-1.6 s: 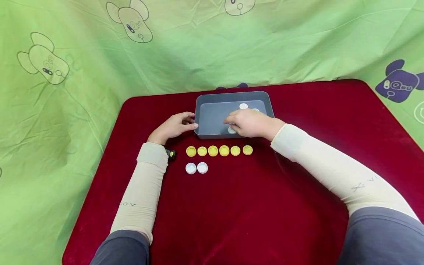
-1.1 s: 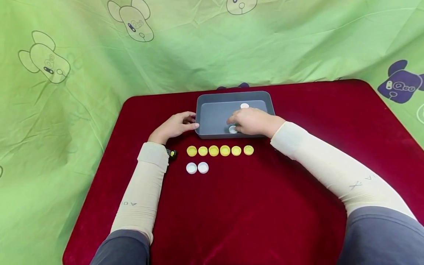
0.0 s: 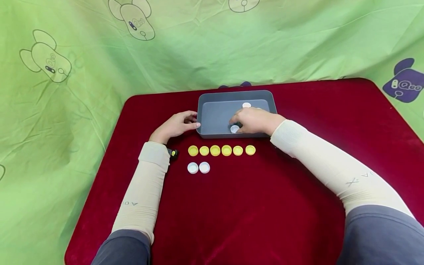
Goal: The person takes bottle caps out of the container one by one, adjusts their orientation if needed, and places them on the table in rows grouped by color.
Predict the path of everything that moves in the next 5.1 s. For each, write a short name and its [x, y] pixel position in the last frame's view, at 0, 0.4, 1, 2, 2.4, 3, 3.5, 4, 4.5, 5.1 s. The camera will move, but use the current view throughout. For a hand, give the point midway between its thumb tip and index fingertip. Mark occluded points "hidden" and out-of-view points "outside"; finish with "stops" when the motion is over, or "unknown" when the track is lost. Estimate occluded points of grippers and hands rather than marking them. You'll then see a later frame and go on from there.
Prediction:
white bottle cap: [235, 129] [235, 128] [235, 127] [236, 123] [235, 122] [235, 123] [233, 125] [231, 128] [230, 132] [227, 137]
right hand: [238, 129] [239, 130] [238, 129] [239, 125] [239, 124] [238, 126] [236, 127] [234, 130] [233, 134] [230, 140]

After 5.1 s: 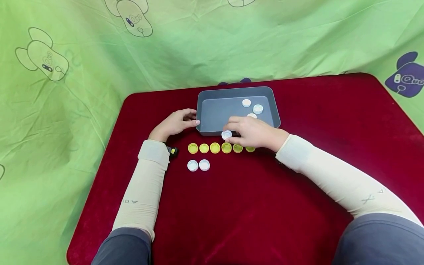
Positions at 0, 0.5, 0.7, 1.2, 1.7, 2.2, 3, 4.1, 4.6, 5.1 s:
white bottle cap: [227, 135] [222, 143] [223, 144] [219, 152] [218, 154] [218, 157] [218, 161] [217, 164] stops
right hand: [230, 137] [226, 145] [226, 146] [222, 154] [221, 157] [221, 159] [221, 163] [220, 167] stops

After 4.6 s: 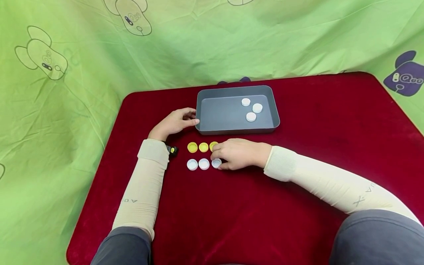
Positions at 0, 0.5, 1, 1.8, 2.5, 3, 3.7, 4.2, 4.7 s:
right hand: [220, 166] [220, 166] [219, 165] [222, 160] [228, 149] [232, 142] [239, 132] [243, 124] [247, 120]

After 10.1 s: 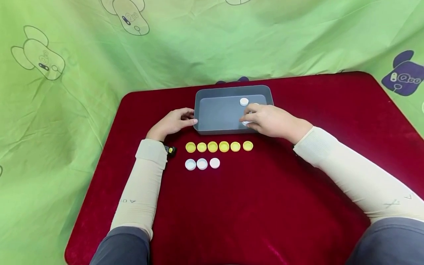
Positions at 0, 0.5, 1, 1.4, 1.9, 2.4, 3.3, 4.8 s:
white bottle cap: [246, 123] [244, 128] [243, 132] [241, 138] [240, 138] [237, 140] [232, 149] [229, 157]
right hand: [250, 124] [248, 130] [246, 133] [242, 140] [242, 140] [239, 142] [234, 151] [232, 159]

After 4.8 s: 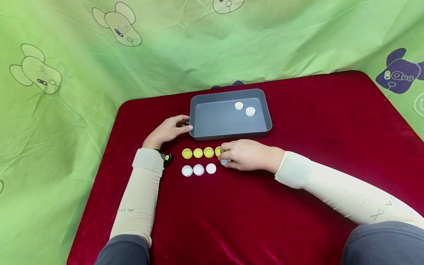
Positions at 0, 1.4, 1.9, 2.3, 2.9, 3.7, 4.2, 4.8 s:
right hand: [227, 164] [226, 170] [226, 171] [228, 169] [236, 139] [249, 117] [251, 112] [251, 110]

